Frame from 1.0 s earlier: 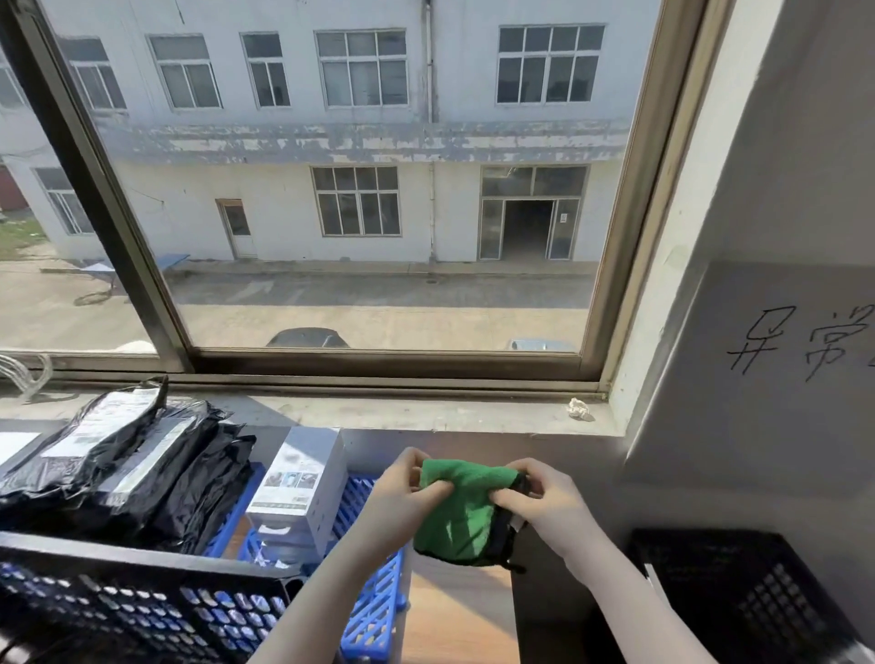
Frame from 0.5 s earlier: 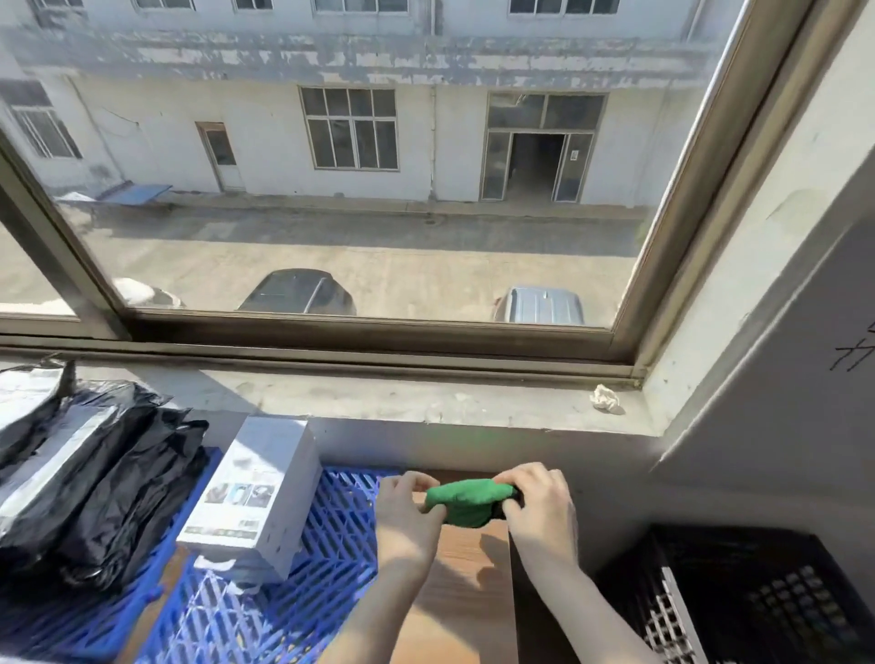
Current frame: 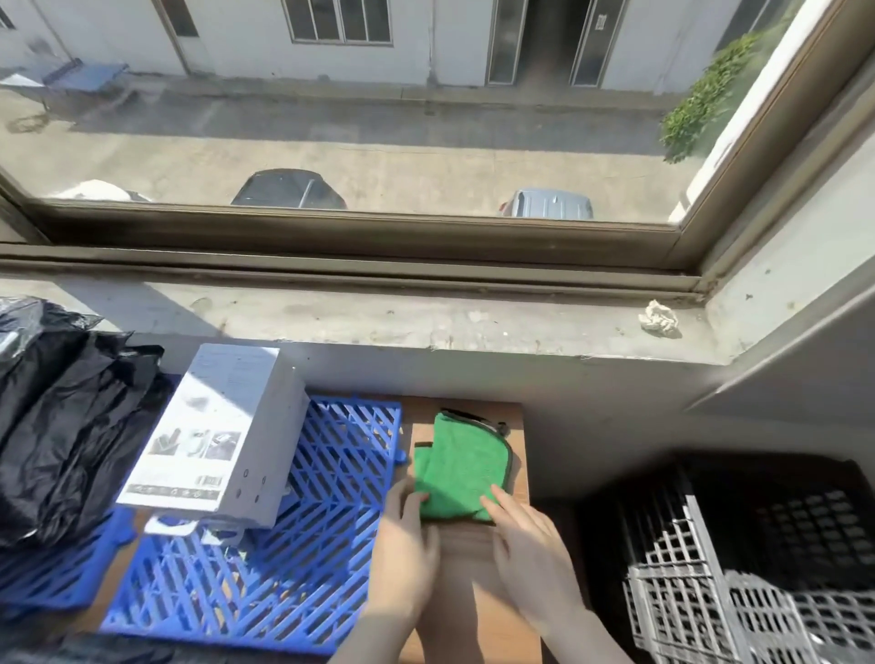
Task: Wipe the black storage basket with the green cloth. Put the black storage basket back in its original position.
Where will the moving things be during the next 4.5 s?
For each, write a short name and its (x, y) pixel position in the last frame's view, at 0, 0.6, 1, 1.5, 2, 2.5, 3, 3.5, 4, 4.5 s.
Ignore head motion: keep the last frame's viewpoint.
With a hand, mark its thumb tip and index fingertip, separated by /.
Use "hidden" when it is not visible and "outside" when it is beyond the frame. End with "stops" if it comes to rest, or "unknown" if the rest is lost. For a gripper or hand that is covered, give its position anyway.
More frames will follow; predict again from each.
black plastic storage basket: (96, 654) (96, 654) (96, 654) (96, 654) (96, 654) outside outside outside outside outside
left hand: (425, 535)/(427, 504) (451, 538)/(442, 498) (427, 545)/(409, 491) unknown
right hand: (496, 554)/(479, 511) (470, 504)/(479, 455) (493, 547)/(499, 489) outside outside outside outside outside unknown

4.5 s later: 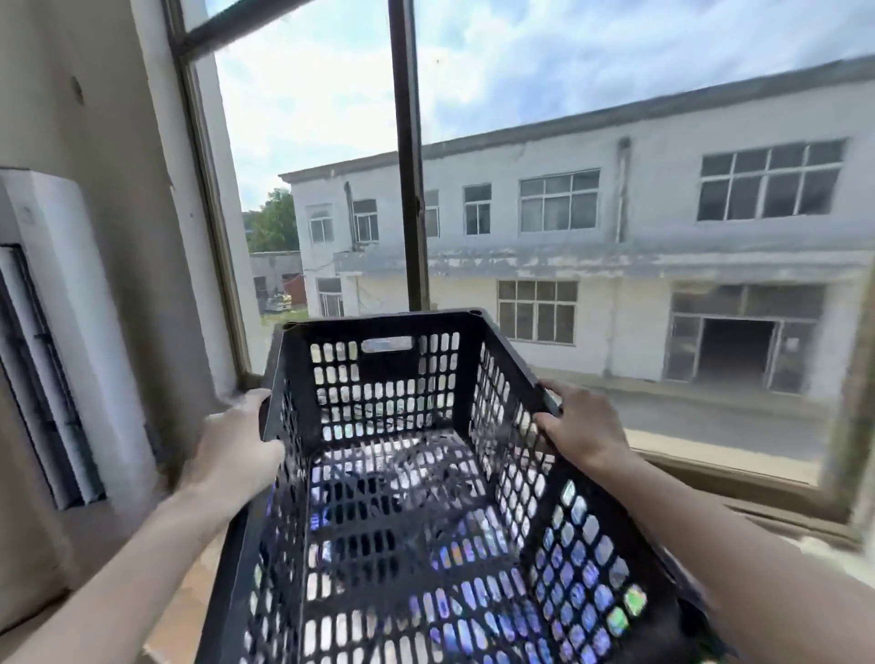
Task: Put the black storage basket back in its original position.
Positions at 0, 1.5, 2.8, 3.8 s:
black plastic storage basket: (417, 513) outside outside outside
left hand: (267, 442)/(271, 387) outside outside outside
right hand: (537, 412)/(533, 373) outside outside outside

